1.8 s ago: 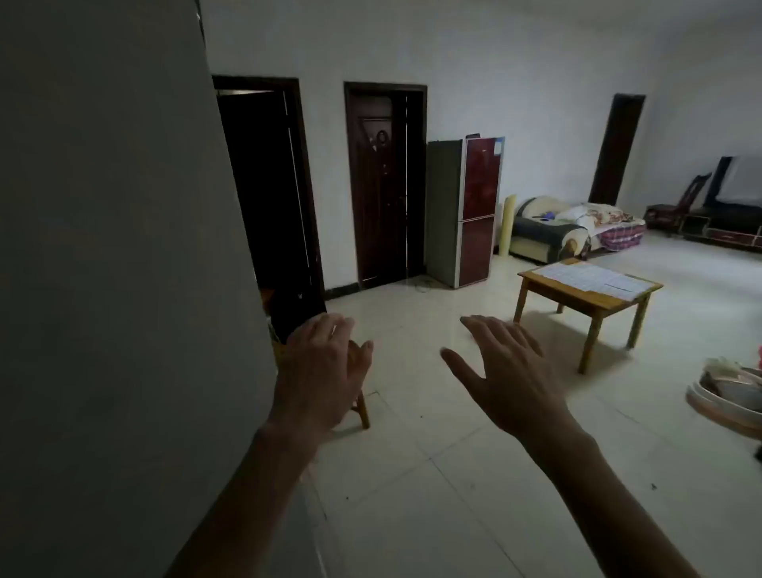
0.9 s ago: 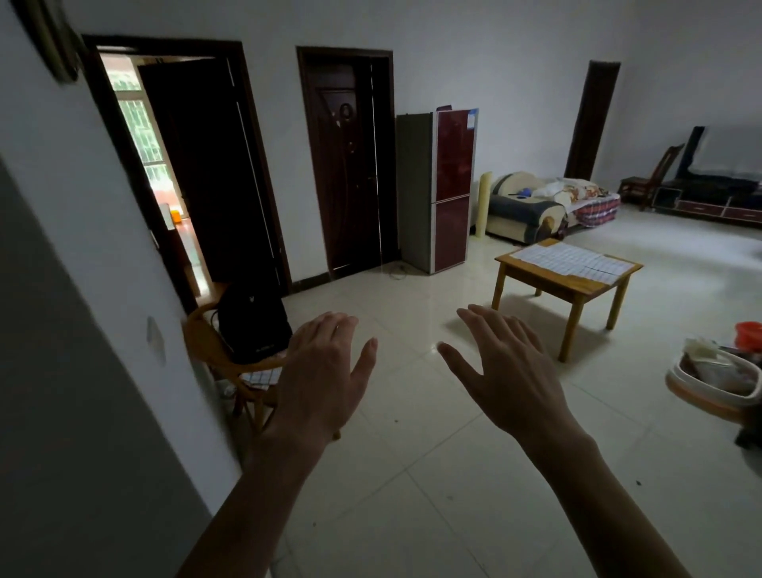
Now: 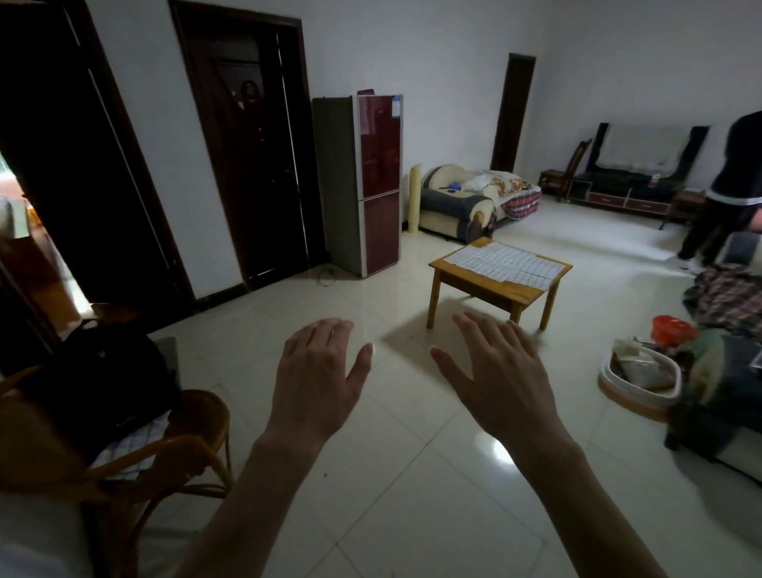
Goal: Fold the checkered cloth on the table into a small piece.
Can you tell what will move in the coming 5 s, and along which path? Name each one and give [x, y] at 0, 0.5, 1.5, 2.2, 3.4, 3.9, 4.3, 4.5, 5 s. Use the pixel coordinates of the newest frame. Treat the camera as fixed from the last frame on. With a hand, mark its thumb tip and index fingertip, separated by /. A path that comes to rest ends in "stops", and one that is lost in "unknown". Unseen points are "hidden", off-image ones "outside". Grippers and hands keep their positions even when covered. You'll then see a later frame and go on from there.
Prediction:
left hand: [368, 346]/[345, 331] [383, 262]/[371, 259] [468, 230]/[458, 229] [461, 212]/[455, 211] [477, 213]/[474, 213] [474, 212]/[471, 212] [471, 217]/[471, 217] [471, 222]/[471, 222] [473, 241]/[473, 241]
right hand: [436, 352]/[458, 323] [426, 267]/[445, 255] [491, 230]/[503, 225] [481, 215]/[491, 213] [491, 215]/[500, 217] [486, 216]/[495, 219] [484, 219]/[494, 222] [485, 223]/[495, 225] [488, 242]/[497, 243]

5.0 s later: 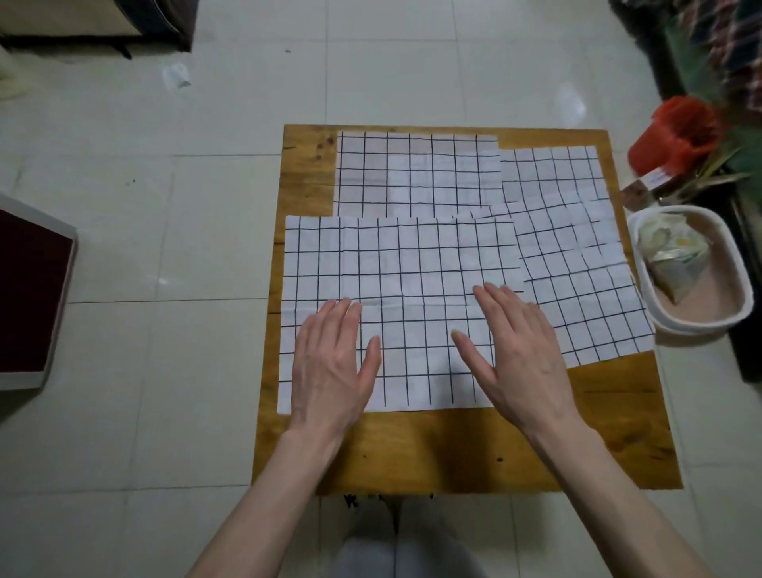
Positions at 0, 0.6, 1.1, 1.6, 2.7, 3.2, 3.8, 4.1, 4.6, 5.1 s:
white checkered cloth: [402, 307] [402, 307] [401, 313] [397, 315] [417, 280] [419, 303] [419, 328] [415, 332] [407, 330] [408, 329]
left hand: [372, 336]/[352, 305] [355, 322]/[355, 295] [352, 323]/[352, 310] [346, 324]/[348, 314] [318, 267]/[313, 261] [312, 346]/[316, 331] [316, 388]/[319, 373] [319, 386]/[317, 381] [391, 381]/[387, 349] [410, 377]/[405, 339]
right hand: [460, 334]/[482, 288] [447, 317]/[446, 288] [448, 314]/[447, 311] [449, 307]/[450, 306] [537, 253]/[529, 237] [548, 347]/[533, 318] [521, 379]/[519, 346] [509, 378]/[514, 347] [485, 342]/[490, 310] [456, 369]/[456, 331]

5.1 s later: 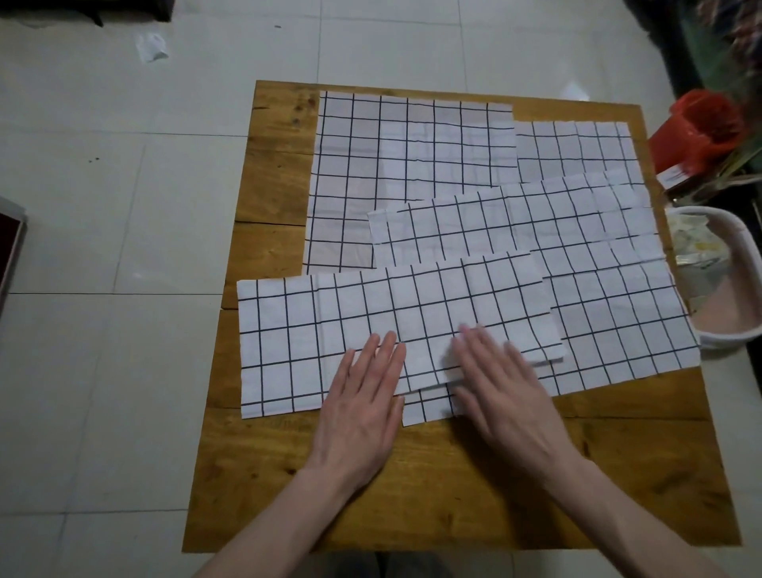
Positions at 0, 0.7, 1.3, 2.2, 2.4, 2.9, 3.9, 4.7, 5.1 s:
white checkered cloth: [399, 333] [398, 333] [395, 334] [397, 334] [400, 334] [428, 342] [351, 349] [342, 352] [343, 347]
left hand: [399, 395]/[395, 345] [431, 427]/[422, 371] [431, 430]/[421, 371] [425, 426]/[421, 370] [426, 425]/[421, 371] [437, 445]/[416, 388] [293, 435]/[271, 388] [278, 442]/[272, 394] [301, 434]/[284, 389]
right hand: [460, 387]/[461, 337] [482, 414]/[499, 358] [524, 399]/[535, 349] [532, 342]/[565, 326] [536, 342]/[549, 339] [594, 347]/[569, 370] [297, 395]/[300, 378] [304, 419]/[313, 376] [311, 406]/[318, 357]

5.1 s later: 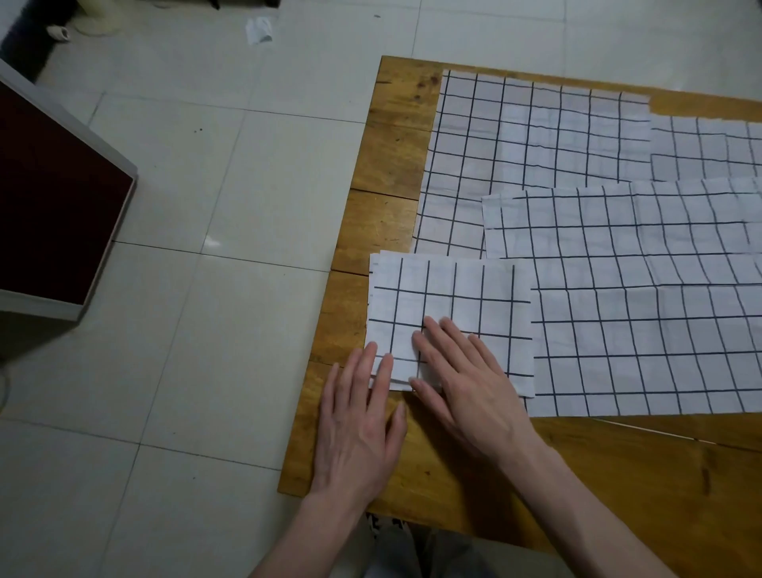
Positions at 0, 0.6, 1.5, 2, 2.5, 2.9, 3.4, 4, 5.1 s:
white checkered cloth: [450, 323] [446, 325] [447, 324] [445, 314] [433, 292] [434, 294] [428, 296] [427, 294] [437, 339]
left hand: [398, 402]/[384, 356] [435, 420]/[427, 370] [508, 429]/[507, 376] [487, 429]/[488, 382] [417, 395]/[411, 349] [426, 415]/[418, 360] [417, 431]/[407, 369] [411, 387]/[426, 368] [397, 419]/[408, 380]
right hand: [416, 375]/[420, 330] [490, 370]/[493, 325] [524, 325]/[520, 282] [521, 301]/[525, 269] [498, 365]/[492, 329] [447, 418]/[445, 355] [483, 399]/[480, 338] [491, 362]/[474, 348] [513, 401]/[498, 344]

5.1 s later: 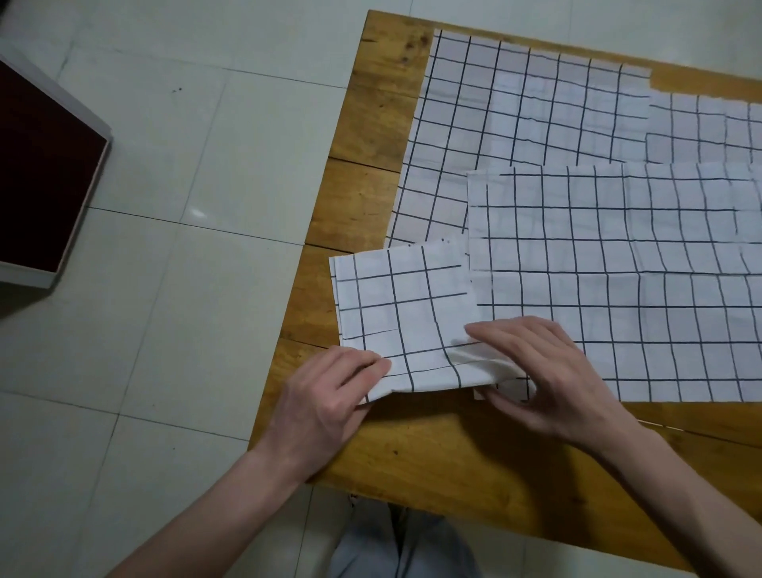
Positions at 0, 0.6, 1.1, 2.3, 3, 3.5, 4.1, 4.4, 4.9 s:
white checkered cloth: [411, 319] [411, 323] [408, 309] [392, 302] [406, 299] [407, 308] [405, 347] [394, 373] [375, 375]
left hand: [366, 399]/[379, 360] [357, 373]/[359, 361] [352, 332]/[350, 335] [397, 320]/[380, 273] [399, 326]/[361, 271] [389, 335]/[366, 274] [361, 347]/[336, 310] [366, 346]/[331, 317] [348, 347]/[354, 351]
right hand: [484, 385]/[471, 327] [487, 353]/[477, 325] [472, 285]/[471, 286] [409, 319]/[403, 274] [413, 318]/[442, 257] [414, 305]/[414, 253] [421, 310]/[426, 296] [420, 333]/[433, 339] [429, 344]/[426, 346]

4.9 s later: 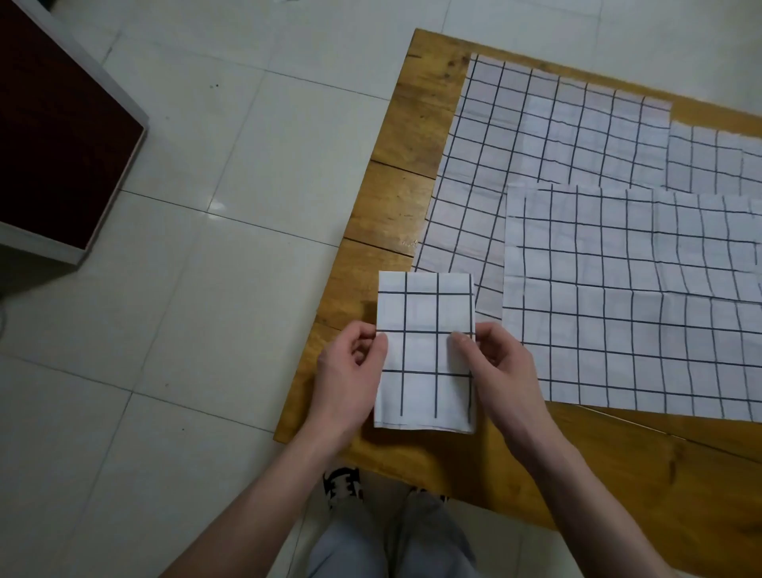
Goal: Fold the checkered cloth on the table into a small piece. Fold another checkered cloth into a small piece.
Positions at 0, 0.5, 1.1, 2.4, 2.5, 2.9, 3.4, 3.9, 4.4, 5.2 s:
white checkered cloth: [425, 349] [364, 380] [350, 392] [538, 375] stops
white checkered cloth: [658, 293] [658, 293] [658, 293] [658, 293] [658, 293] [642, 304] [640, 299] [676, 302] [696, 299] [629, 347]
left hand: [382, 333]/[388, 337] [326, 361]/[327, 346] [320, 370]/[317, 348] [617, 318]/[600, 287] [627, 314]/[606, 273] [597, 322]/[586, 278] [593, 294]/[593, 272] [615, 283]/[614, 280] [618, 251]/[606, 241] [512, 364]/[508, 346]
right hand: [459, 335]/[455, 338] [403, 378]/[408, 384] [397, 376]/[414, 374] [725, 334]/[732, 299] [737, 326]/[733, 291] [697, 316]/[694, 298] [709, 306]/[703, 292] [757, 317]/[758, 311] outside [758, 429]/[735, 399]

